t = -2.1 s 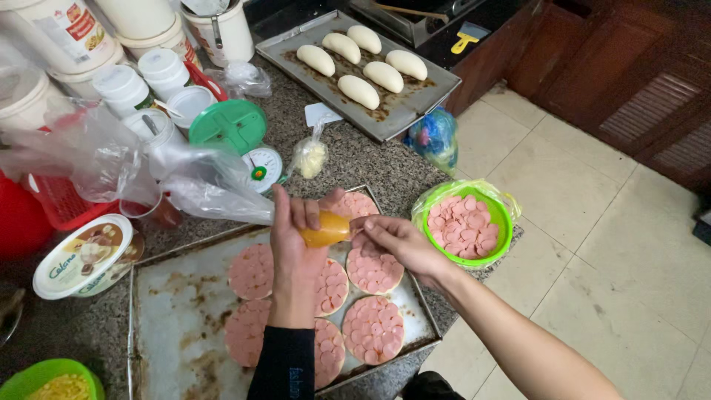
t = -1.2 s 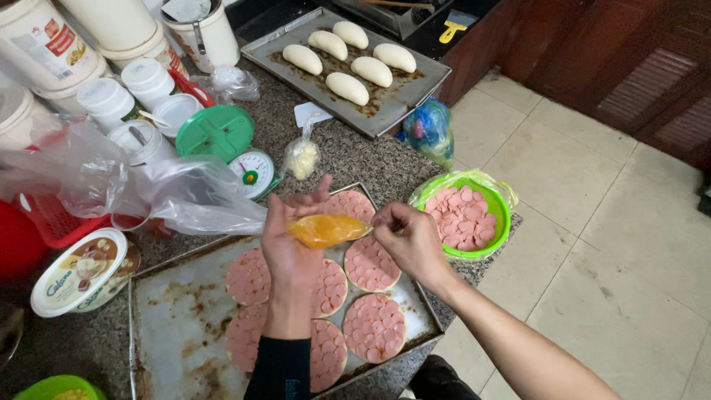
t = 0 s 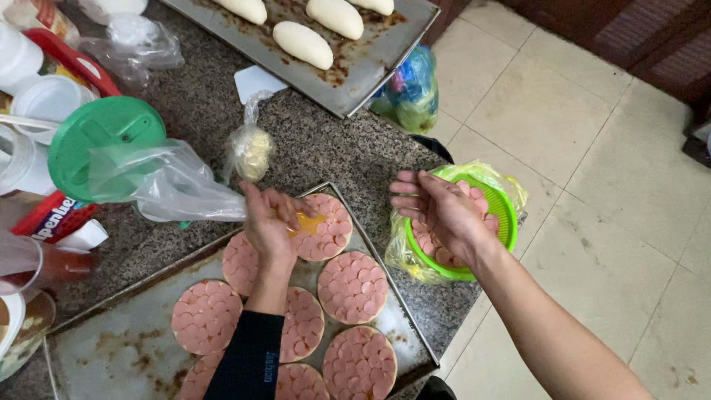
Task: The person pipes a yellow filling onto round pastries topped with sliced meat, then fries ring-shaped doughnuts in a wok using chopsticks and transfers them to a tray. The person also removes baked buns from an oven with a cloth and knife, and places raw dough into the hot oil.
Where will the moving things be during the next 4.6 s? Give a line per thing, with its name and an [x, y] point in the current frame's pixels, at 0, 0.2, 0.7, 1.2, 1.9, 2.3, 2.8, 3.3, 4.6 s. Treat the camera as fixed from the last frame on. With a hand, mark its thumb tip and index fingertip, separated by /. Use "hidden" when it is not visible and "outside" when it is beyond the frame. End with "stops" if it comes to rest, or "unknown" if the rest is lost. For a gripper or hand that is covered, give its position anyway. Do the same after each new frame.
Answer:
clear piping bag with yellow filling: [247, 208] [258, 201] [250, 202] [245, 225] [180, 259] [152, 282] [182, 252] [152, 268] [123, 374]
left hand: [239, 185]/[278, 216] [259, 181]/[292, 210] [250, 184]/[283, 210] [249, 205]/[278, 232] [147, 242]/[182, 208] [133, 261]/[178, 273] [184, 227]/[217, 251] [151, 243]/[188, 265] [59, 372]/[98, 309]
right hand: [423, 174]/[399, 178] [412, 172]/[390, 175] [392, 170]/[372, 174] [382, 175]/[362, 179] [355, 185]/[334, 190] [338, 196]/[317, 202] [344, 204]/[325, 209] [331, 207]/[312, 209] [390, 221]/[360, 222]

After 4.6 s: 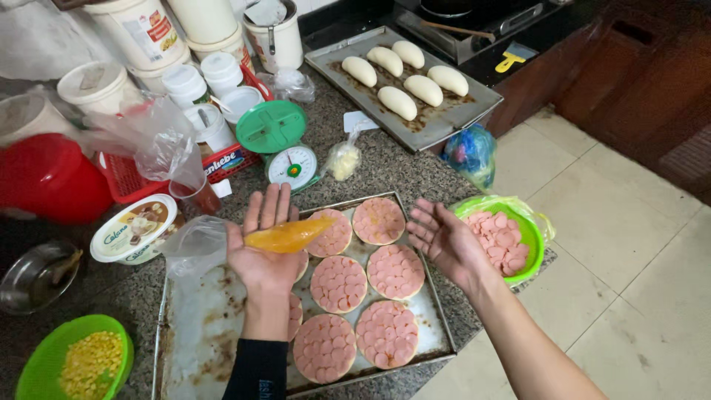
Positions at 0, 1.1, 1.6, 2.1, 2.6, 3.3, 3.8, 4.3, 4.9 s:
clear piping bag with yellow filling: [253, 240] [238, 233] [240, 239] [232, 257] [211, 265] [177, 269] [217, 294] [204, 293] [209, 318]
left hand: [225, 223]/[259, 193] [240, 219]/[266, 244] [247, 227]/[265, 256] [239, 243]/[257, 272] [217, 250]/[238, 275] [156, 253]/[187, 225] [221, 279]/[250, 306] [207, 279]/[237, 300] [218, 300]/[238, 330]
right hand: [439, 205]/[418, 203] [375, 236]/[359, 237] [360, 233]/[345, 235] [353, 235]/[339, 237] [343, 235]/[328, 238] [344, 232]/[328, 235] [356, 263]/[339, 264] [358, 268]/[342, 272] [338, 269]/[323, 272]

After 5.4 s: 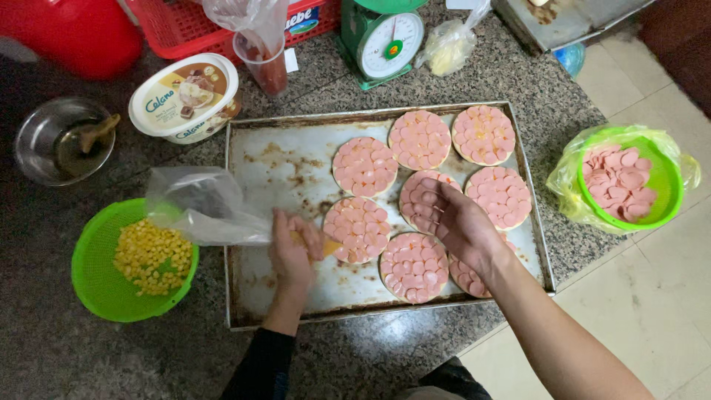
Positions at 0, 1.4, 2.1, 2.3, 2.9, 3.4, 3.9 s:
clear piping bag with yellow filling: [267, 231] [500, 148] [468, 131] [462, 147] [436, 136] [411, 155] [415, 164]
left hand: [276, 215]/[307, 243] [518, 136]/[516, 177] [486, 117]/[487, 156] [478, 136]/[479, 175] [453, 117]/[474, 147] [399, 117]/[453, 123] [430, 149]/[440, 188]
right hand: [443, 183]/[422, 185] [642, 239]/[619, 224] [621, 223]/[599, 211] [610, 219]/[588, 208] [601, 213]/[580, 201] [568, 193]/[545, 183] [549, 212]/[527, 203]

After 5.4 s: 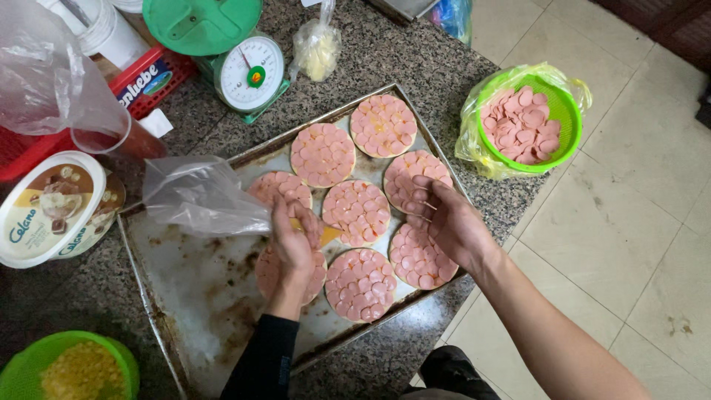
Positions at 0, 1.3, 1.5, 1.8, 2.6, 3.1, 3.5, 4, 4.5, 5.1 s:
clear piping bag with yellow filling: [267, 221] [435, 234] [395, 208] [412, 239] [371, 259] [342, 275] [302, 284] [341, 275] [324, 296] [264, 302]
left hand: [274, 200]/[301, 218] [424, 210]/[440, 245] [385, 184]/[402, 216] [412, 219]/[420, 254] [373, 235]/[388, 266] [307, 237]/[355, 233] [266, 250]/[309, 246] [346, 249]/[368, 278] [337, 264]/[355, 292] [277, 267]/[306, 289]
right hand: [437, 182]/[417, 181] [544, 234]/[522, 225] [539, 234]/[517, 226] [529, 226]/[509, 218] [509, 221]/[488, 216] [502, 216]/[481, 211] [487, 213]/[464, 210] [482, 218]/[462, 215] [471, 215]/[451, 213] [453, 214]/[433, 212]

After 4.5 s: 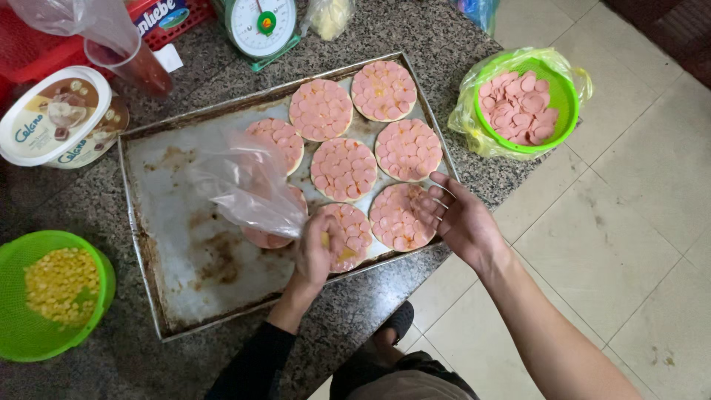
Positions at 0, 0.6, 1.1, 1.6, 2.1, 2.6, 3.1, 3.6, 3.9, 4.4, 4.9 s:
clear piping bag with yellow filling: [293, 223] [238, 218] [238, 237] [198, 256] [207, 215] [185, 189] [149, 135] [119, 4] outside [274, 66] [274, 66]
left hand: [314, 206]/[328, 236] [256, 197]/[281, 225] [252, 218]/[277, 243] [172, 232]/[210, 232] [165, 163]/[214, 188] [157, 141]/[238, 197] [178, 117]/[193, 113] [148, 23]/[152, 29] [180, 37]/[163, 26] [667, 81]/[666, 26] [436, 81]/[409, 19]
right hand: [452, 181]/[433, 178] [434, 179]/[416, 175] [424, 179]/[406, 178] [393, 185]/[379, 179] [386, 187]/[377, 164] [350, 177]/[344, 182] [278, 151]/[287, 165] [356, 81]/[331, 81] [392, 73]/[364, 74] [585, 63]/[537, 68] [677, 5]/[599, 31]

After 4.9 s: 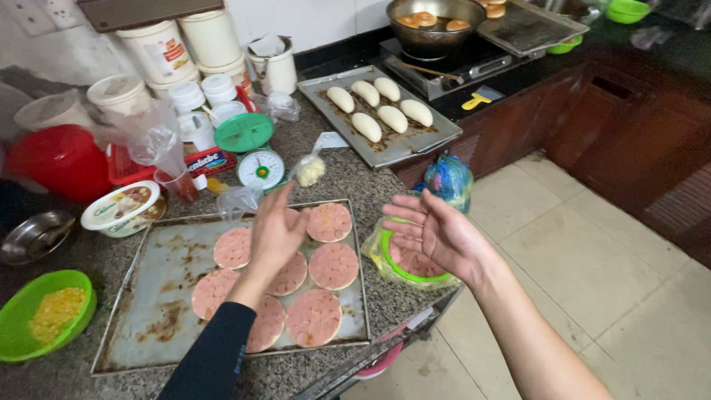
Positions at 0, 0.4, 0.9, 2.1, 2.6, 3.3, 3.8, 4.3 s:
clear piping bag with yellow filling: [231, 198] [227, 189] [198, 169] [107, 153] [107, 153] hidden hidden hidden
left hand: [305, 213]/[289, 180] [231, 209]/[214, 180] [182, 162]/[186, 164] [99, 191]/[88, 196] [308, 118]/[303, 107] [544, 84]/[548, 83] [535, 63]/[539, 63] [469, 84]/[465, 86]
right hand: [426, 190]/[393, 199] [313, 178]/[294, 186] [281, 166]/[268, 171] [250, 155]/[237, 163] [441, 132]/[433, 136] outside [680, 34]/[666, 39] [573, 1]/[565, 7]

